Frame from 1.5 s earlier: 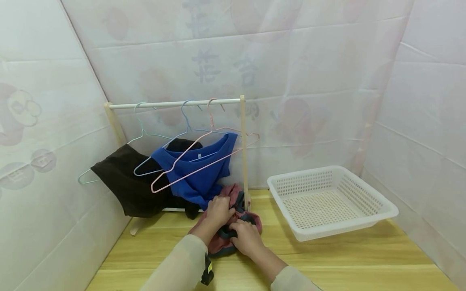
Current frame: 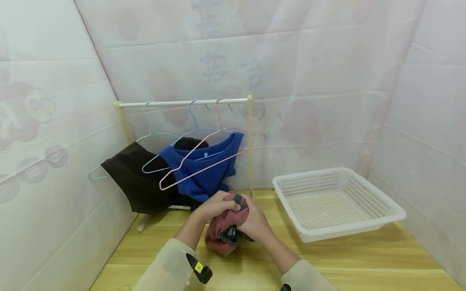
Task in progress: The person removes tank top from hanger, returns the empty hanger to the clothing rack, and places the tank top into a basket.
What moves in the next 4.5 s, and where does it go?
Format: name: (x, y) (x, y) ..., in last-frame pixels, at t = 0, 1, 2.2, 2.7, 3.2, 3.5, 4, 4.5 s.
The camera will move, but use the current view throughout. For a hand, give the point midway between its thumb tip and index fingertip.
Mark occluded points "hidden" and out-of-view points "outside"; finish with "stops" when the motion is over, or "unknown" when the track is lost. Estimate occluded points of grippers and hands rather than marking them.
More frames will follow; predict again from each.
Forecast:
pink tank top with dark trim: (228, 223) (249, 198) (264, 199) (286, 196) (312, 180) (316, 175) (294, 183) (286, 193)
white plastic basket: (336, 204) (336, 204) (336, 204) (336, 204) (336, 204) (336, 204) (329, 201) (324, 202)
left hand: (241, 210) (240, 204) (260, 199) (291, 204) (302, 201) (319, 237) (298, 229) (293, 232)
right hand: (237, 210) (258, 191) (274, 206) (292, 203) (320, 183) (324, 176) (303, 179) (291, 189)

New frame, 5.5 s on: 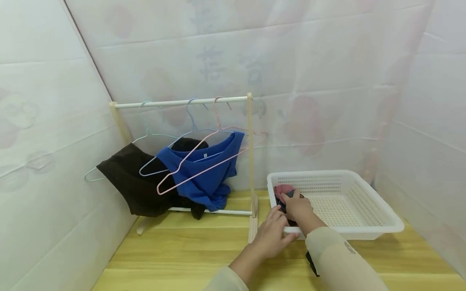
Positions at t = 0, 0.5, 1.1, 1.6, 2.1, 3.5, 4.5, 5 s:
pink tank top with dark trim: (286, 201) (286, 201) (287, 201) (292, 205) (292, 205) (296, 198) stops
left hand: (297, 235) (297, 235) (298, 235) (298, 237) (297, 236) (289, 238) (284, 217) (231, 200)
right hand: (286, 205) (289, 206) (287, 204) (284, 200) (284, 194) (253, 150) stops

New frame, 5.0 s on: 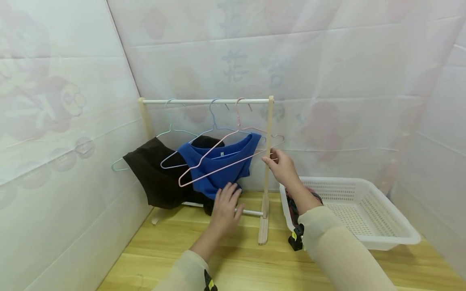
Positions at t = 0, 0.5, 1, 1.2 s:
left hand: (245, 198) (213, 173) (200, 150) (197, 142)

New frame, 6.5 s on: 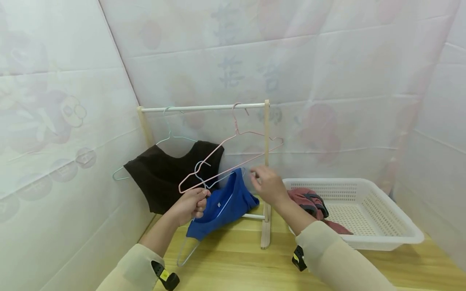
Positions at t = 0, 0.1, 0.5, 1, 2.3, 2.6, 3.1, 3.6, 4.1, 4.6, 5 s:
blue tank top: (225, 207) (226, 208) (225, 214) (226, 216) (217, 215) (217, 215) (218, 215) (217, 217) (217, 218) (219, 218) (222, 218)
light blue wire hanger: (211, 202) (211, 204) (215, 211) (217, 217) (203, 219) (202, 219) (202, 219) (203, 218) (203, 219) (205, 212) (213, 207)
left hand: (210, 195) (210, 198) (213, 208) (215, 214) (195, 219) (194, 218) (193, 218) (191, 219) (191, 220) (196, 211) (207, 204)
right hand: (254, 174) (248, 181) (242, 188) (247, 189) (254, 197) (255, 197) (255, 195) (257, 197) (258, 198) (254, 204) (241, 218)

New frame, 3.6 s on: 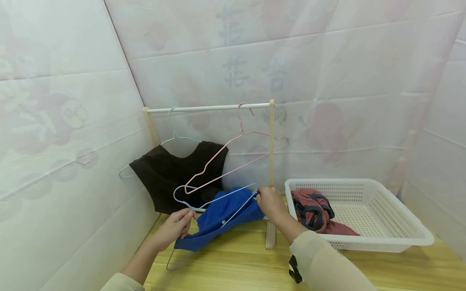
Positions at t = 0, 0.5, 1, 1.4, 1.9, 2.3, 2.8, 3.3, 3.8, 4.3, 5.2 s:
blue tank top: (222, 217) (222, 218) (223, 218) (227, 218) (238, 214) (242, 213) (242, 215) (242, 221) (241, 228) stops
light blue wire hanger: (208, 218) (208, 219) (209, 212) (218, 207) (226, 206) (226, 204) (228, 204) (230, 204) (229, 202) (226, 198) (202, 185)
left hand: (196, 219) (196, 220) (200, 211) (212, 204) (221, 198) (223, 197) (226, 197) (228, 194) (226, 191) (220, 189) (200, 181)
right hand: (262, 197) (262, 198) (258, 205) (245, 218) (229, 226) (223, 233) (221, 240) (218, 252) (217, 278) (229, 276) (245, 261)

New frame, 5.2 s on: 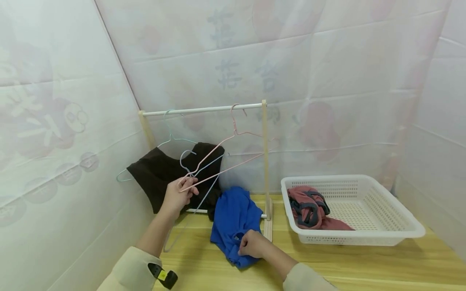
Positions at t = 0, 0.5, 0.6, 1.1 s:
light blue wire hanger: (198, 185) (193, 185) (192, 183) (186, 161)
left hand: (196, 181) (192, 180) (190, 178) (183, 154)

